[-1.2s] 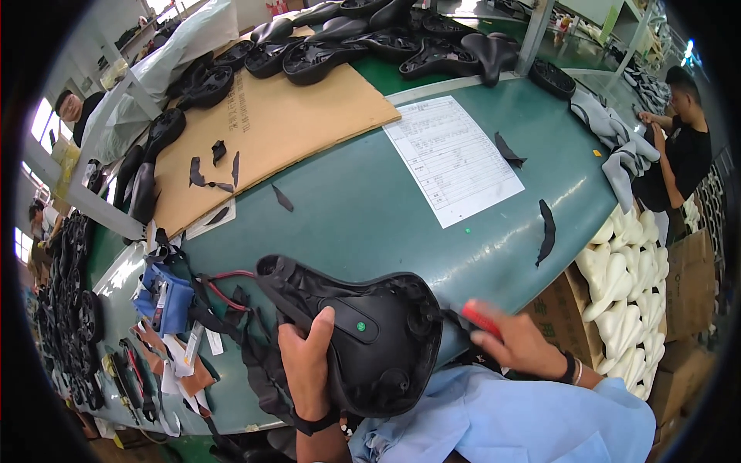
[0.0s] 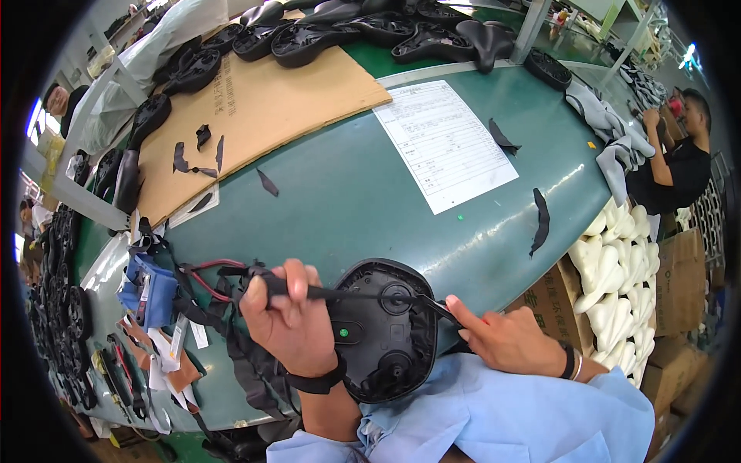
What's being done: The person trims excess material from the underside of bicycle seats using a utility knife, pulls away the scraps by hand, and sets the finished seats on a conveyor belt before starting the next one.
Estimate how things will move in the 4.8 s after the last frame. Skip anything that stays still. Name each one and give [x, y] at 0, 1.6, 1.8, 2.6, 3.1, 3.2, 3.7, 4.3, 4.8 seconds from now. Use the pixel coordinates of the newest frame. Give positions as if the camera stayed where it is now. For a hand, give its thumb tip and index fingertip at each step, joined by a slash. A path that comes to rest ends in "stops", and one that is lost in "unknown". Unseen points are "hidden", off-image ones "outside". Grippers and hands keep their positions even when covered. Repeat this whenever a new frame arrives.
red utility knife: [443, 310] [464, 290] [474, 325] [345, 56] [361, 94] [415, 144] [449, 247] [473, 271] [423, 261]
black bicycle seat: [373, 330] [391, 329] [396, 338] hidden hidden hidden hidden hidden hidden
black bicycle seat: [304, 43] [304, 43] [304, 43] [289, 23] [271, 65] [319, 139] [371, 279] [369, 330] [374, 335]
long black trim scrap: [278, 286] [332, 191] [90, 350] [264, 196] [270, 192] [269, 198] [262, 232] stops
left hand: [289, 276]/[302, 294] [318, 165]/[339, 180] [131, 294]/[116, 288] [291, 193]/[274, 182] [266, 192]/[294, 187] [258, 179]/[301, 171] [354, 217]/[346, 240] [317, 291]/[319, 304] [389, 280]/[378, 273]
right hand: [470, 329]/[451, 295] [491, 310]/[471, 275] [481, 354]/[479, 311] [332, 57]/[334, 52] [350, 100]/[352, 103] [397, 159]/[393, 153] [474, 264]/[436, 246] [460, 303]/[468, 250] [421, 301]/[408, 234]

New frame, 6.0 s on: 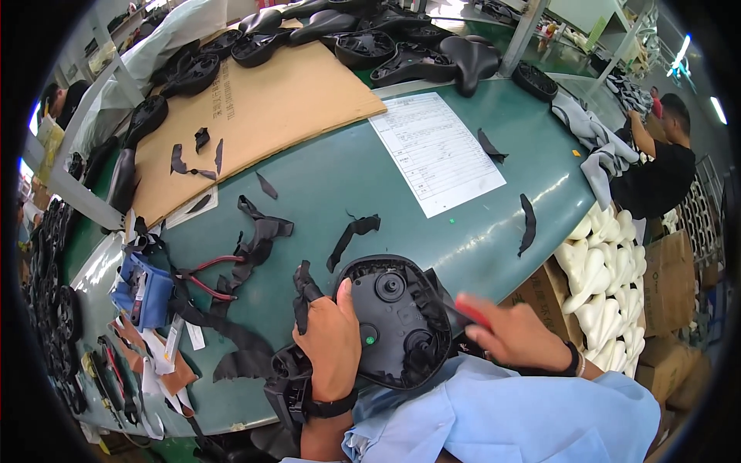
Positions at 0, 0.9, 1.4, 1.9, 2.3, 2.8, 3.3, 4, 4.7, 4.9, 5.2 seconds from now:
red utility knife: [468, 314] [448, 237] [477, 263] [442, 286] [430, 246] [482, 276] [462, 265] [498, 278] [366, 59] [362, 62] [411, 182]
black bicycle seat: [388, 322] [384, 319] [391, 315] [390, 311] [406, 311] [414, 329] [417, 338] [401, 333] [160, 110] stops
black bicycle seat: [364, 49] [364, 49] [364, 49] [364, 49] [364, 49] [364, 49] [364, 49] [364, 49] [355, 49] [350, 51] [345, 173]
long black trim scrap: [304, 289] [329, 268] [380, 261] [367, 256] [318, 284] [251, 279] [380, 281] [319, 269] [342, 227] [343, 224] hidden
left hand: [346, 282]/[300, 270] [370, 277]/[351, 260] [411, 285]/[397, 269] [398, 274]/[396, 264] [344, 285]/[341, 280] [252, 285]/[256, 302] [417, 297]/[414, 289] [380, 299]/[344, 303] [359, 228]/[345, 220] [359, 224]/[346, 218] [295, 203]/[317, 196]
right hand: [476, 342]/[464, 306] [438, 265]/[435, 234] [475, 286]/[473, 246] [461, 310]/[448, 276] [456, 245]/[422, 233] [497, 299]/[465, 270] [482, 283]/[443, 265] [492, 293]/[498, 254] [354, 55]/[361, 55] [353, 60]/[356, 62] [397, 196]/[393, 195]

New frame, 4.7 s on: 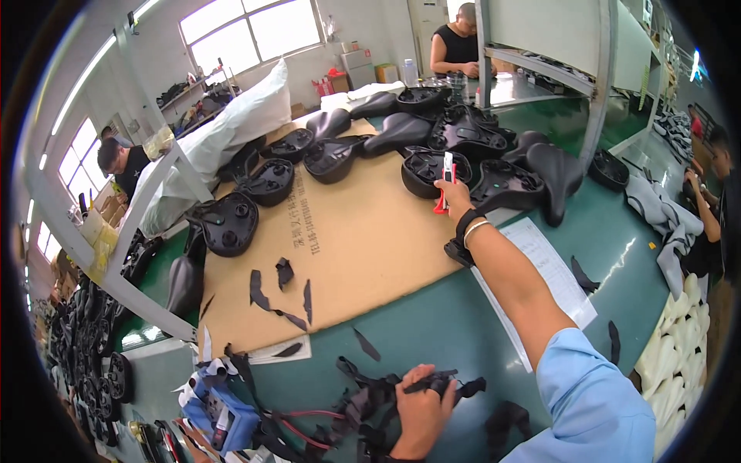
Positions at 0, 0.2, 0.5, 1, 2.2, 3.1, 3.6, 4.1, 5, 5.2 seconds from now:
red utility knife: [446, 183] [443, 189] [513, 351] [534, 413] [528, 395] [534, 425] [516, 409] [561, 401] [539, 452] [547, 446]
black bicycle seat: [433, 172] [429, 176] [453, 352] [452, 447] outside outside [475, 458] outside outside outside
long black trim scrap: hidden hidden hidden hidden [465, 426] [475, 419] [418, 407] outside outside [287, 399]
left hand: [454, 384]/[441, 376] [455, 380]/[442, 374] [397, 375]/[415, 359] [428, 407]/[415, 405] [494, 439]/[471, 430] [488, 429]/[478, 431] [440, 394]/[439, 386] outside outside [301, 425]/[281, 424]
right hand: [433, 181]/[440, 178] [434, 188]/[436, 189] [500, 369]/[493, 362] [544, 422]/[537, 404] [524, 425]/[525, 375] [544, 431]/[538, 408] [530, 419]/[515, 402] [569, 410]/[546, 401] outside/[547, 443] outside/[548, 425]

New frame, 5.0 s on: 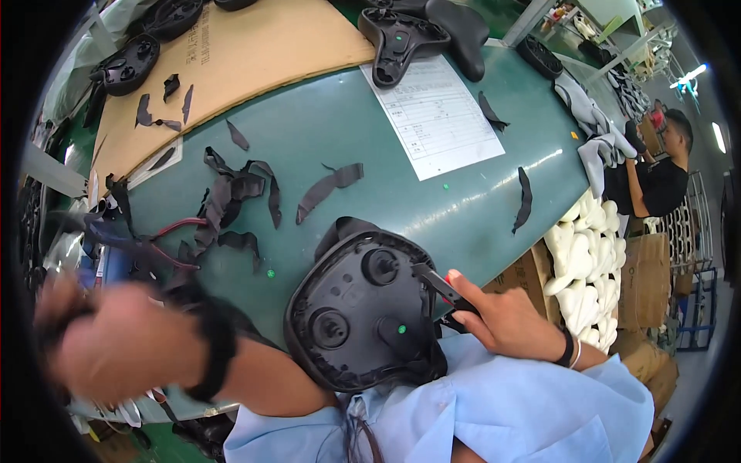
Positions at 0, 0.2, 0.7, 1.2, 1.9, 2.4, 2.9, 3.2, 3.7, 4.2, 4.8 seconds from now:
red utility knife: [446, 289] [456, 280] [436, 230] [449, 295] [418, 50] [405, 229] [439, 236] [428, 246] [453, 314] [446, 201] [426, 281]
black bicycle seat: [365, 313] [355, 315] [335, 259] [352, 267] [96, 78] hidden hidden hidden hidden hidden hidden
black bicycle seat: [397, 38] [397, 38] [397, 38] [397, 38] [398, 33] [375, 172] [354, 279] [338, 286] [335, 321] [366, 309] [379, 302]
long black trim scrap: [70, 318] [146, 193] [342, 257] [305, 260] [134, 142] hidden hidden hidden hidden hidden hidden
long black trim scrap: hidden hidden hidden hidden hidden hidden hidden hidden hidden [290, 277] [268, 261]
left hand: [52, 272]/[46, 279] [160, 227]/[142, 232] [389, 258]/[363, 276] [330, 252]/[330, 245] [140, 123]/[152, 130] [341, 171]/[330, 175] [292, 245]/[285, 254] [297, 213]/[288, 233] [269, 285]/[265, 297] [315, 295]/[294, 258] [267, 235]/[291, 233]
right hand: [465, 322]/[455, 278] [441, 308]/[454, 250] [438, 256]/[436, 201] [470, 321]/[455, 286] [407, 53]/[408, 45] [405, 253]/[384, 230] [446, 250]/[443, 226] [447, 257]/[409, 247] [456, 337]/[449, 293] [430, 245]/[433, 182] [446, 307]/[433, 270]

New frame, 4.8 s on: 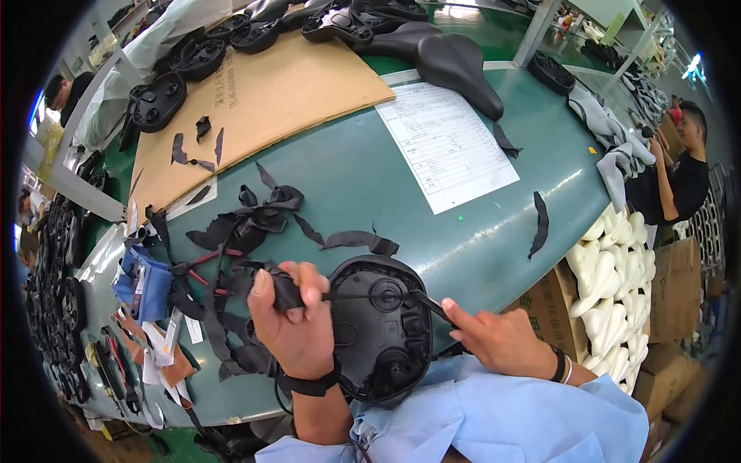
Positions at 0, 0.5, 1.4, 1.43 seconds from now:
red utility knife: [438, 309] [420, 292] [457, 263] [467, 270]
black bicycle seat: [376, 328] [343, 311] [372, 345] [365, 352]
long black trim scrap: [285, 291] [269, 231] [393, 235] [384, 219]
left hand: [284, 269]/[305, 267] [285, 213]/[292, 220] [407, 262]/[395, 259] [407, 242]/[400, 250]
right hand: [458, 334]/[443, 299] [447, 308]/[424, 278] [482, 288]/[455, 263] [482, 294]/[456, 269]

